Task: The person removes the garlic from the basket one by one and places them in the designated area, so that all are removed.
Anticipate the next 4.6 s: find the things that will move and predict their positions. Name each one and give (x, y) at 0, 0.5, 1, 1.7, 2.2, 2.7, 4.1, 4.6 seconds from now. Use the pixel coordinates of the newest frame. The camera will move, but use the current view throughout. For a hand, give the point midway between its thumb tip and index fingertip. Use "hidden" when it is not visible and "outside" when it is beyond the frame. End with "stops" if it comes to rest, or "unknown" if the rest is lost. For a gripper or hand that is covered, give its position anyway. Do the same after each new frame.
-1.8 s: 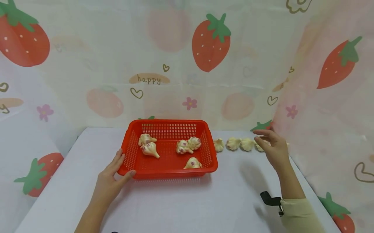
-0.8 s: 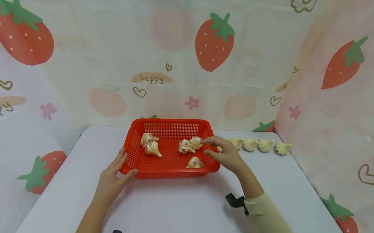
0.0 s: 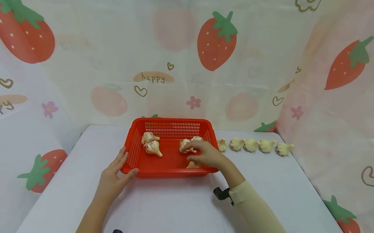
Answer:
white garlic bulb: (194, 165) (193, 165) (191, 165) (193, 165) (191, 164) (193, 157) (216, 153) (225, 150)
right hand: (183, 152) (182, 158) (181, 162) (184, 164) (182, 162) (182, 149) (218, 146) (228, 143)

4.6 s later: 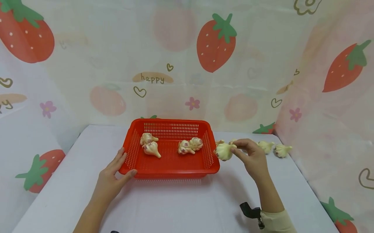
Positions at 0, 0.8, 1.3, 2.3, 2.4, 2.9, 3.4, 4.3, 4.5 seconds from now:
white garlic bulb: (224, 151) (227, 154) (224, 158) stops
right hand: (227, 145) (228, 147) (224, 151) (224, 151) (226, 149) (222, 145) (199, 133) (156, 130) (154, 132)

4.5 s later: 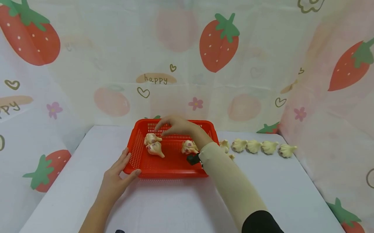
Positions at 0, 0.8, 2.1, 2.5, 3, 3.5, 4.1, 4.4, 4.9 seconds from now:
white garlic bulb: (155, 149) (155, 149) (159, 152) (154, 155) (156, 154) (160, 153) (167, 149) (166, 147) (167, 142)
right hand: (158, 132) (155, 144) (159, 146) (154, 150) (155, 151) (159, 151) (164, 149) (163, 148) (163, 143)

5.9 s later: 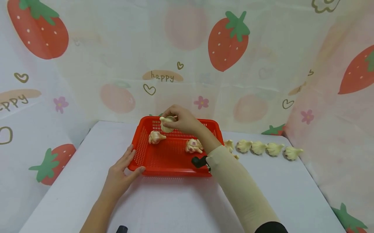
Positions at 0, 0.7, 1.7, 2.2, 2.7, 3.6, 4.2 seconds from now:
white garlic bulb: (167, 124) (187, 124) (217, 144) (238, 153) (253, 156) (253, 154) (251, 158)
right hand: (162, 122) (183, 118) (218, 137) (239, 146) (253, 150) (252, 149) (250, 152)

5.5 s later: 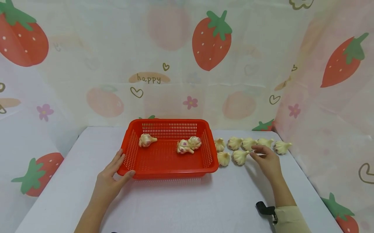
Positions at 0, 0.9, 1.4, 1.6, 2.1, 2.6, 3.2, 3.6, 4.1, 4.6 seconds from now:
right hand: (244, 148) (246, 141) (222, 129) (211, 121) (181, 114) (166, 118) (156, 125) (152, 131) (148, 135) (148, 139)

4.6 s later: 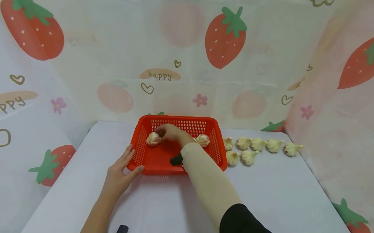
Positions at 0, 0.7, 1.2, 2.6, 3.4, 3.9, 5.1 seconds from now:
purple-streaked garlic bulb: (154, 139) (153, 143) (158, 138) (174, 120) (195, 127) (213, 134) (247, 141)
right hand: (156, 135) (158, 138) (163, 131) (180, 118) (203, 127) (219, 135) (251, 143)

